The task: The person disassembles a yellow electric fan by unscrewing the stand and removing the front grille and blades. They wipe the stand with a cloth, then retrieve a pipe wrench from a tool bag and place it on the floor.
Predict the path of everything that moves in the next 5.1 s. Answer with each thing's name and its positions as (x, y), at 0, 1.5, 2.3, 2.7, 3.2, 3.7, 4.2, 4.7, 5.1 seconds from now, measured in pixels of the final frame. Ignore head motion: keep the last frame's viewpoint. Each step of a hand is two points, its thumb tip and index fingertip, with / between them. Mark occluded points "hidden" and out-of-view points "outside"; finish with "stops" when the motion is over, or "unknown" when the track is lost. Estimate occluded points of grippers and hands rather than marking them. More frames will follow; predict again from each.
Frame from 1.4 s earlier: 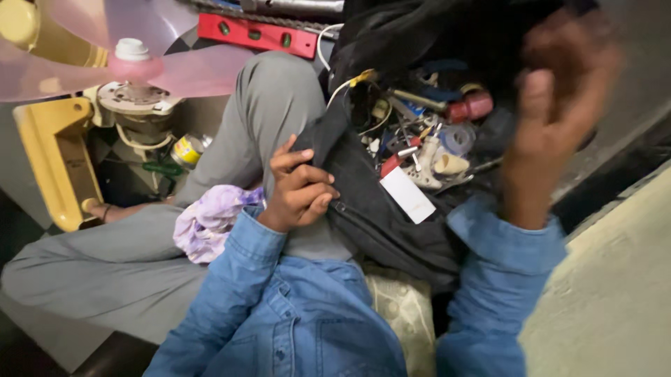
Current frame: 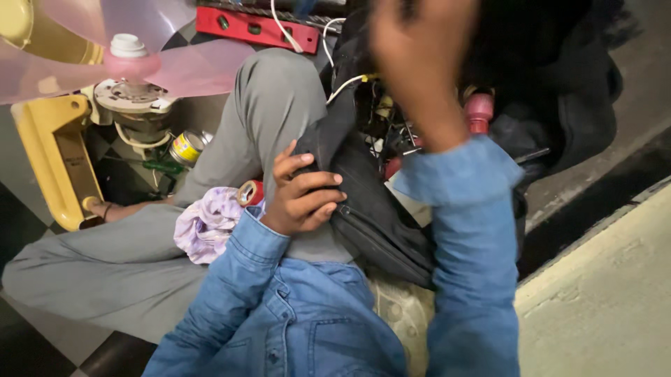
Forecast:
pink bottle with red cap: (478, 111) hidden hidden hidden (463, 90) (383, 135) (345, 132) (253, 85) (248, 1)
black tool bag: (461, 141) (449, 116) (463, 94) (459, 99) (464, 101) (473, 93) stops
left hand: (336, 203)/(340, 196) (349, 192)/(352, 184) (354, 185)/(359, 177) (351, 185)/(359, 177) (353, 183)/(362, 175) (345, 181)/(312, 137) (320, 155)/(305, 124) (301, 106)/(266, 79) (271, 46)/(245, 3)
right hand: (416, 10)/(419, 9) (432, 95)/(446, 86) (465, 107)/(485, 74) (474, 98)/(496, 73) (502, 75)/(479, 59) (373, 153)/(399, 120) (373, 154)/(390, 119) (406, 148)/(419, 113) (427, 183)/(416, 144)

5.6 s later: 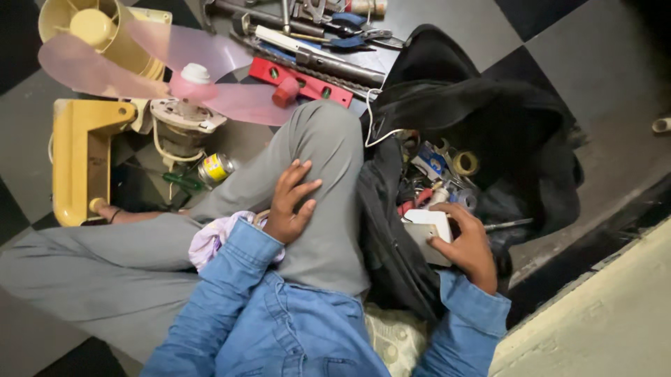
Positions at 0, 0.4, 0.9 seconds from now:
white plastic box: (429, 235) (527, 212) (459, 192)
right hand: (434, 237)/(435, 209) (548, 217)/(530, 190) (470, 207)/(493, 180)

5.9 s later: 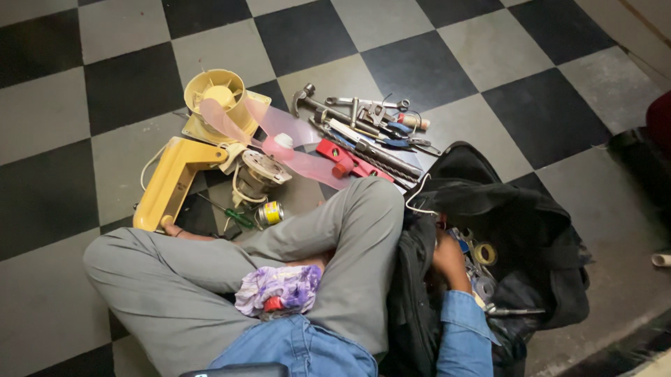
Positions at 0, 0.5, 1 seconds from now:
right hand: (419, 232)/(426, 224) (419, 233)/(425, 224) (431, 240)/(454, 217)

